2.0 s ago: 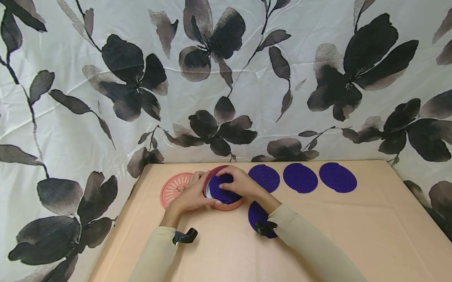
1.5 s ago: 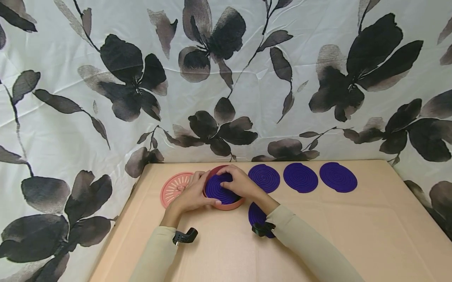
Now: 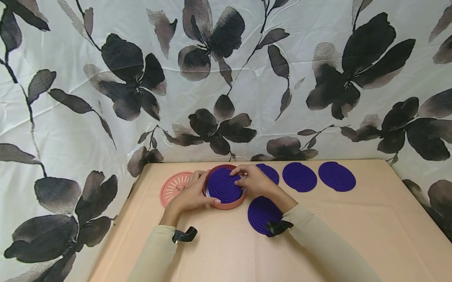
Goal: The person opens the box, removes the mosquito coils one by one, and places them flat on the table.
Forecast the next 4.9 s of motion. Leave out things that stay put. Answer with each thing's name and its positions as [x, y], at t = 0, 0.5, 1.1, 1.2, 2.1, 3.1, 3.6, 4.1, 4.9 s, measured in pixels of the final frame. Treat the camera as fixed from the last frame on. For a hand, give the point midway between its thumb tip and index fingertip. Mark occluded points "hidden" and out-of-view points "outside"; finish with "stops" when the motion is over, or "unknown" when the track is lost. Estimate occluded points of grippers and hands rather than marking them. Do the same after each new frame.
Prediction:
purple mosquito coil: [225, 186] [228, 182] [238, 179] [241, 180] [260, 187] [281, 192] [291, 195] [300, 202] [308, 212]
right hand: [232, 181] [237, 176] [248, 173] [250, 173] [270, 181] [293, 185] [303, 188] [313, 192] [320, 201]

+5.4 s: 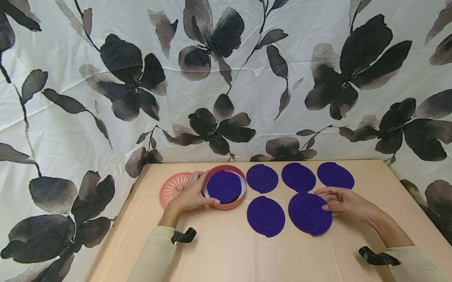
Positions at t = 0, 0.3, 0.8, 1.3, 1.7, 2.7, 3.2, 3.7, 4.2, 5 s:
right hand: [321, 202] [323, 202] [323, 199] [306, 184] [285, 179] [244, 173] [233, 176] [225, 178] [218, 181] [217, 181]

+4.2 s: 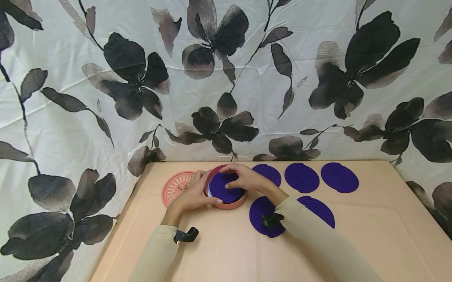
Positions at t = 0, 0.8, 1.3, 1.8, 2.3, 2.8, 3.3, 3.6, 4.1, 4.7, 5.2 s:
purple mosquito coil: [227, 186] [225, 188] [225, 187] [227, 184] [229, 183] [231, 182] [232, 181] [233, 180] [241, 180] [256, 179] [270, 176]
right hand: [221, 180] [220, 180] [223, 175] [229, 179] [233, 177] [237, 175] [238, 174] [240, 173] [248, 174] [264, 172] [278, 169]

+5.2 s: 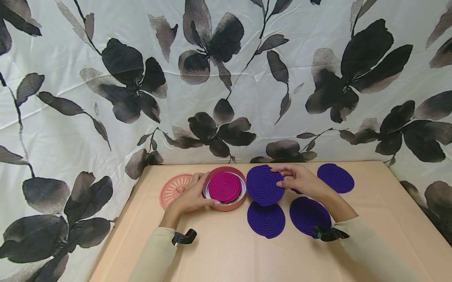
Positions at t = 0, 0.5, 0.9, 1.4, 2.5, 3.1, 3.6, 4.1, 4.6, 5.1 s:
purple mosquito coil: [266, 185] [279, 193] [289, 202] [304, 202] [326, 197] [339, 205] [343, 206] [346, 209] [349, 213] [353, 215]
right hand: [274, 177] [290, 181] [304, 186] [319, 188] [347, 187] [357, 192] [362, 195] [362, 199] [365, 201] [369, 206]

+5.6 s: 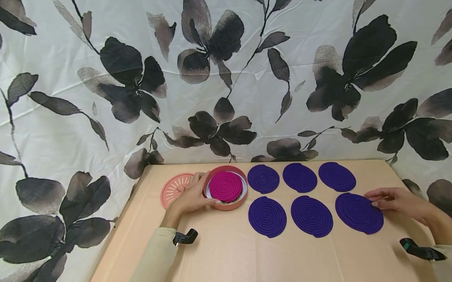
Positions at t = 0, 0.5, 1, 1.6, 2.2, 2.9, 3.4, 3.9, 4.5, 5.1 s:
right hand: [370, 202] [362, 186] [330, 185] [294, 175] [272, 168] [252, 169] [242, 171] [232, 174] [223, 177] [217, 181]

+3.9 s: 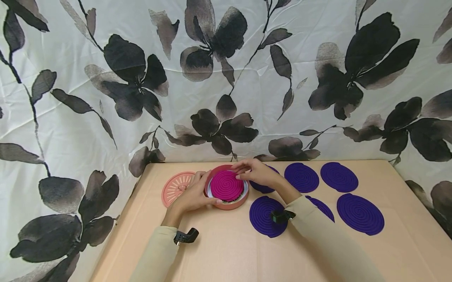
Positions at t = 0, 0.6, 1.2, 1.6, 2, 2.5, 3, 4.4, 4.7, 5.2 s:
right hand: [233, 173] [224, 176] [218, 180] [220, 181] [222, 181] [222, 180] [225, 177] [226, 181] stops

